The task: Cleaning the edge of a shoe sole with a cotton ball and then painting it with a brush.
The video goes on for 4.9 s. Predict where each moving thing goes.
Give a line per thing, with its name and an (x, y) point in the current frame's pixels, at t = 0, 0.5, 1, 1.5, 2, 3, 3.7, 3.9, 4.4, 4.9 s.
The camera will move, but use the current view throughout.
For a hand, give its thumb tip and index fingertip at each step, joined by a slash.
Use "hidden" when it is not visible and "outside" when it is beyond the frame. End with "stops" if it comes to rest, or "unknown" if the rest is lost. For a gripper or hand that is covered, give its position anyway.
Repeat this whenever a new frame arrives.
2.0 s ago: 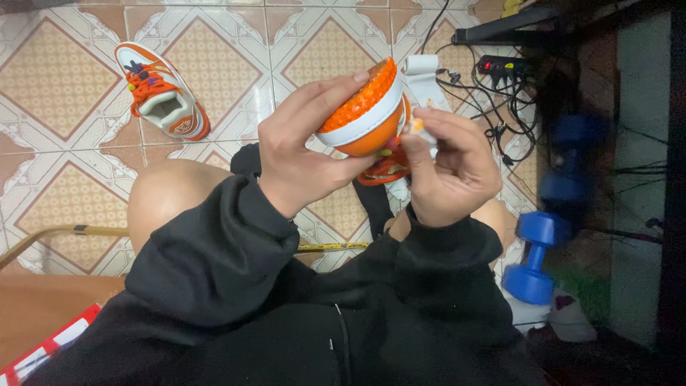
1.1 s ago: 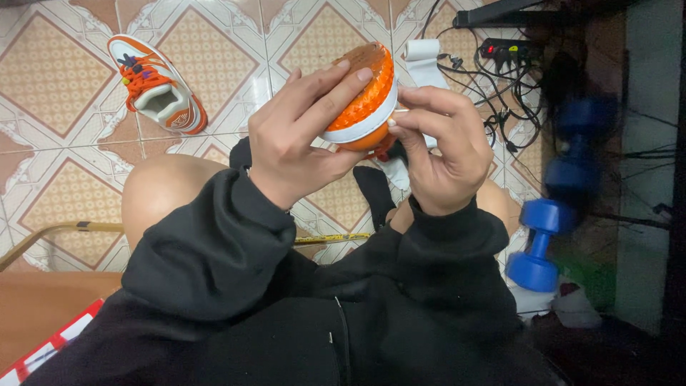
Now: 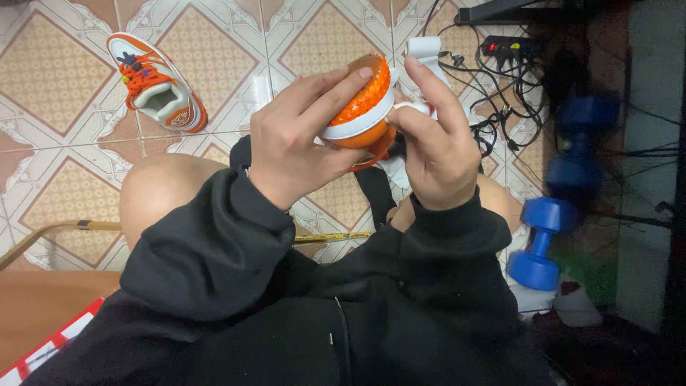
orange and white sneaker: (362, 112) (356, 111) (366, 113) (367, 109) (367, 112) (365, 115) (352, 112) (360, 111) (366, 116) (351, 102)
stained white cotton ball: (408, 108) (399, 114) (439, 110) (420, 113) (396, 116) hidden (384, 127) (450, 112) (482, 123) (518, 107)
left hand: (372, 132)/(368, 68) (371, 131)/(361, 64) (362, 128)/(355, 65) (375, 126)/(359, 66) (370, 133)/(363, 75) (371, 124)/(363, 70) (361, 131)/(360, 64) (360, 121)/(344, 64) (359, 123)/(318, 48) (327, 110)/(288, 30)
right hand: (398, 114)/(391, 108) (396, 122)/(378, 108) (439, 108)/(449, 106) (407, 117)/(430, 102) (394, 114)/(405, 110) (405, 106)/(399, 98) (364, 135)/(356, 129) (452, 111)/(463, 103) (474, 115)/(482, 113) (509, 100)/(523, 89)

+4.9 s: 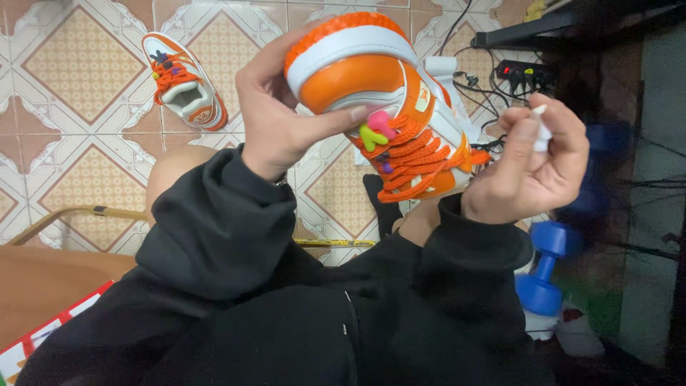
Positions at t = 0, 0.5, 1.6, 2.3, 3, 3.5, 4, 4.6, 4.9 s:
orange and white sneaker: (384, 107) (379, 104) (365, 87) (348, 137) (332, 129) (323, 139) (289, 111) stops
stained white cotton ball: (540, 127) (559, 87) (544, 88) (524, 87) (496, 177) outside outside (573, 191) (540, 184)
white plastic bottle with label: hidden hidden hidden hidden outside outside outside (419, 115) (435, 149)
left hand: (361, 113)/(335, 37) (337, 111)/(316, 20) (342, 98)/(321, 11) (331, 134)/(298, 69) (274, 105)/(273, 86) (279, 130)/(270, 128) unknown
right hand: (532, 119)/(546, 110) (559, 96)/(577, 78) (561, 92)/(561, 62) (528, 90)/(530, 79) (501, 175)/(502, 168) outside outside (558, 206)/(586, 141) (530, 187)/(568, 164)

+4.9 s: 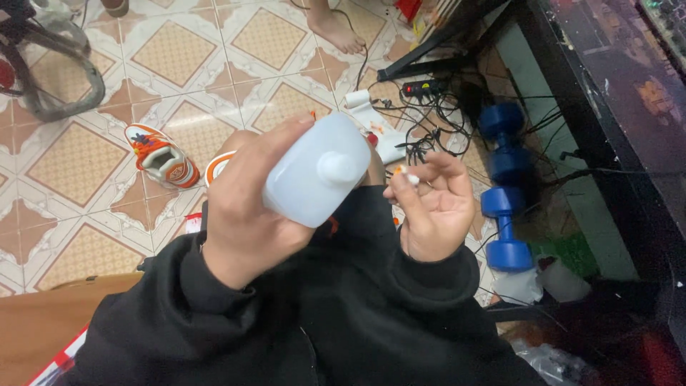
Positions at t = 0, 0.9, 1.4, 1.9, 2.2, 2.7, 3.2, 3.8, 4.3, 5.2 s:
orange and white sneaker: (220, 169) (220, 169) (220, 169) (220, 169) (220, 169) (220, 169) (220, 169) (303, 203) (312, 233) (283, 245)
stained white cotton ball: (407, 176) (400, 204) (408, 207) (481, 240) (533, 267) (467, 257) (486, 256) (439, 217) (458, 247) (314, 248)
white plastic bottle with label: (316, 169) (257, 122) (274, 105) (415, 128) (644, 106) (643, 114) (665, 111) hidden hidden hidden
left hand: (327, 192)/(305, 118) (340, 162)/(364, 134) (378, 156)/(394, 132) (453, 191)/(513, 162) (674, 143)/(682, 76) (665, 125)/(658, 72) (330, 128)/(320, 75) (244, 207)/(236, 201) (294, 264)/(240, 239) (281, 255)/(243, 229)
right hand: (400, 180)/(423, 154) (384, 209)/(433, 166) (393, 209)/(434, 174) (468, 242)/(506, 222) (536, 268)/(554, 253) (456, 258)/(463, 241) (475, 255)/(480, 239) (439, 223)/(444, 206) (450, 246)/(458, 239) (314, 258)/(318, 239)

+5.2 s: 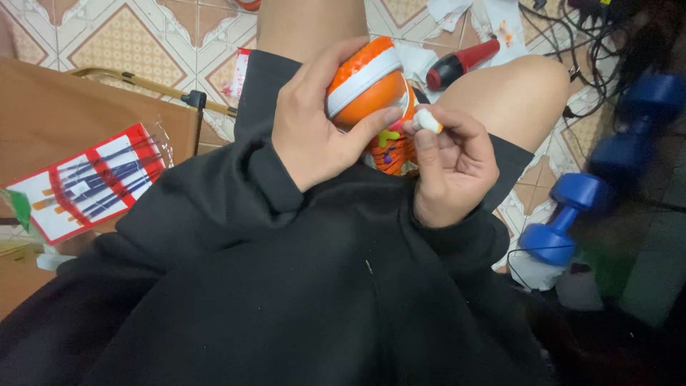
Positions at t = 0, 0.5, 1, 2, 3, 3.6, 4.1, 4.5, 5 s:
orange and white sneaker: (373, 99) (367, 97) (375, 101) (385, 113) (389, 115) stops
stained white cotton ball: (427, 120) (414, 103) (401, 110) (408, 135) (411, 146) (437, 140) (417, 147) (413, 157) (487, 149)
left hand: (394, 111)/(361, 51) (383, 103)/(362, 60) (384, 125)/(366, 66) (387, 161)/(383, 88) (393, 164)/(390, 89) (388, 158)/(384, 85) (393, 161)/(389, 88) (392, 170)/(396, 88) (386, 168)/(392, 91)
right hand: (421, 133)/(438, 111) (411, 117)/(433, 87) (396, 116)/(409, 99) (403, 136)/(410, 122) (405, 143)/(411, 132) (427, 139)/(451, 125) (410, 146)/(425, 135) (418, 150)/(420, 139) (488, 158)/(500, 137)

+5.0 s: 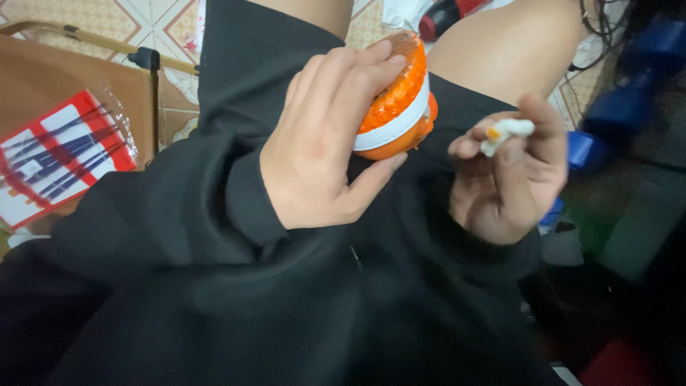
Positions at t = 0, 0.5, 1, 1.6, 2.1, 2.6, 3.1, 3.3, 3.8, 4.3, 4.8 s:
stained white cotton ball: (505, 133) (474, 142) (448, 130) hidden hidden hidden hidden hidden hidden hidden hidden
left hand: (386, 158)/(397, 65) (392, 152)/(390, 70) (406, 154)/(383, 63) (393, 148)/(381, 64) (390, 155)/(384, 69) (390, 155)/(386, 70) stops
right hand: (506, 144)/(523, 118) (481, 153)/(487, 136) (443, 135)/(460, 107) (406, 124)/(421, 116) (400, 134)/(417, 123) (408, 130)/(416, 120) (405, 131)/(419, 120) (417, 139)/(408, 129) (412, 132)/(419, 122) (415, 143)/(408, 131) (419, 150)/(404, 137)

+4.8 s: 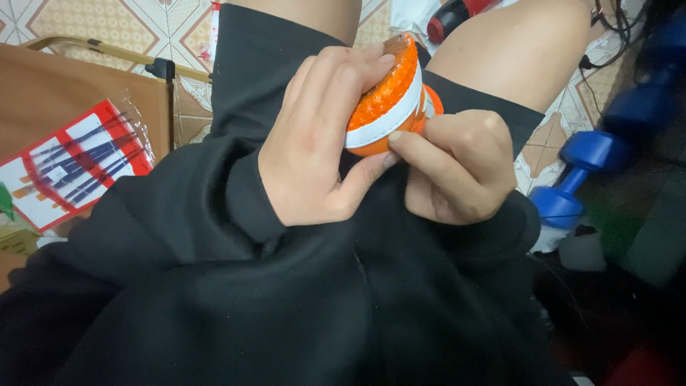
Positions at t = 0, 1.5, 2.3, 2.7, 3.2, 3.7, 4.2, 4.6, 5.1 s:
orange and white sneaker: (391, 101) (393, 100) (391, 100) (392, 100) (392, 100) (393, 101) (391, 101) (372, 98) (369, 97)
stained white cotton ball: hidden hidden hidden hidden hidden hidden hidden (461, 127) (427, 125)
left hand: (385, 157)/(381, 69) (389, 155)/(382, 65) (387, 155)/(381, 67) (388, 154)/(383, 67) (389, 155)/(384, 64) (384, 156)/(384, 64) (380, 158)/(385, 61) (388, 142)/(360, 55) (382, 153)/(356, 54)
right hand: (418, 147)/(401, 134) (409, 125)/(419, 119) (413, 117)/(420, 114) (414, 128)/(412, 122) (411, 136)/(408, 127) (412, 140)/(404, 129) (411, 152)/(396, 136) (448, 119)/(501, 84) (406, 121)/(430, 102)

